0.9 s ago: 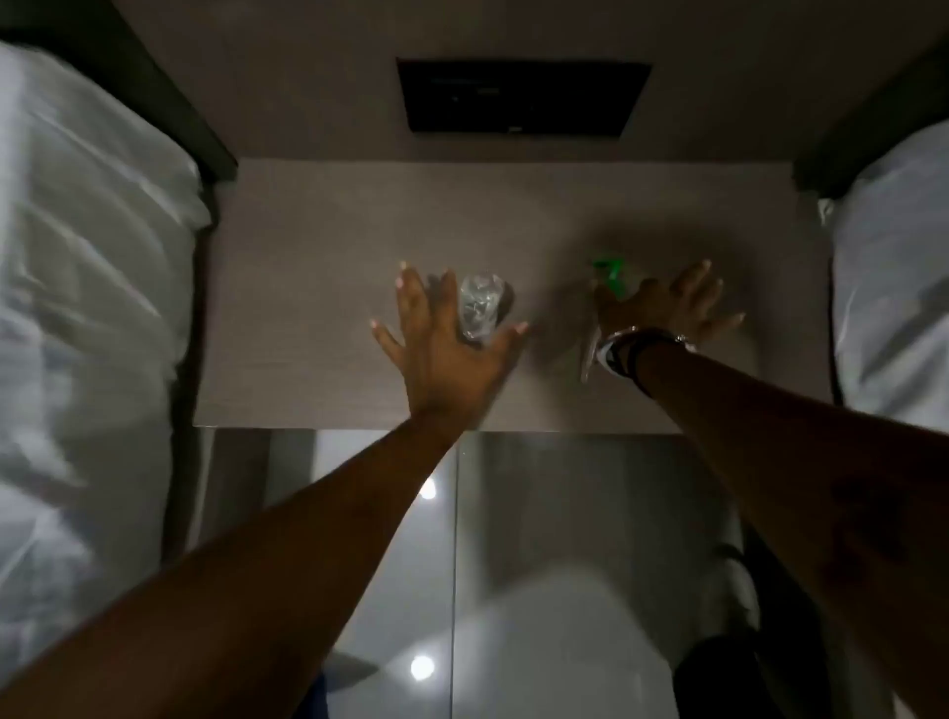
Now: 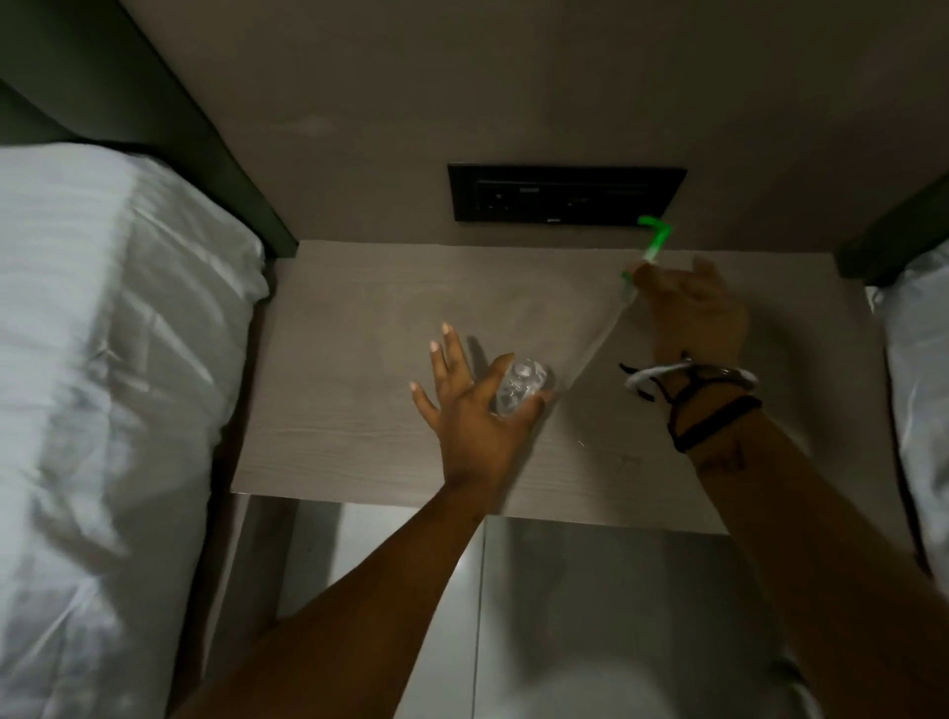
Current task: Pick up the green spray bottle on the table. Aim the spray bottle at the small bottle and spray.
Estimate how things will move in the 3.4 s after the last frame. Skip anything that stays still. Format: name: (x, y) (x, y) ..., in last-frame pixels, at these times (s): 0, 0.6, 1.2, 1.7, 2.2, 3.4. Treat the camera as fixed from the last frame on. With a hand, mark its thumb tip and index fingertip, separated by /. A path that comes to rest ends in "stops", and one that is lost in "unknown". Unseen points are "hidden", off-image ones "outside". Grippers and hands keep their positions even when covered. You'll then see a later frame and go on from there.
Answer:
green pump dispenser top with tube: (649, 249) (509, 326) (499, 339) (511, 345) (498, 340) (511, 332)
left hand: (553, 390)/(522, 353) (529, 371)/(500, 339) (516, 373)/(491, 336) (530, 384)/(507, 341) (510, 364)/(497, 327) (522, 367)/(503, 323)
right hand: (630, 261)/(625, 276) (504, 351)/(519, 319) (479, 376)/(508, 312) (483, 379)/(497, 325) (463, 374)/(501, 312) (489, 356)/(505, 343)

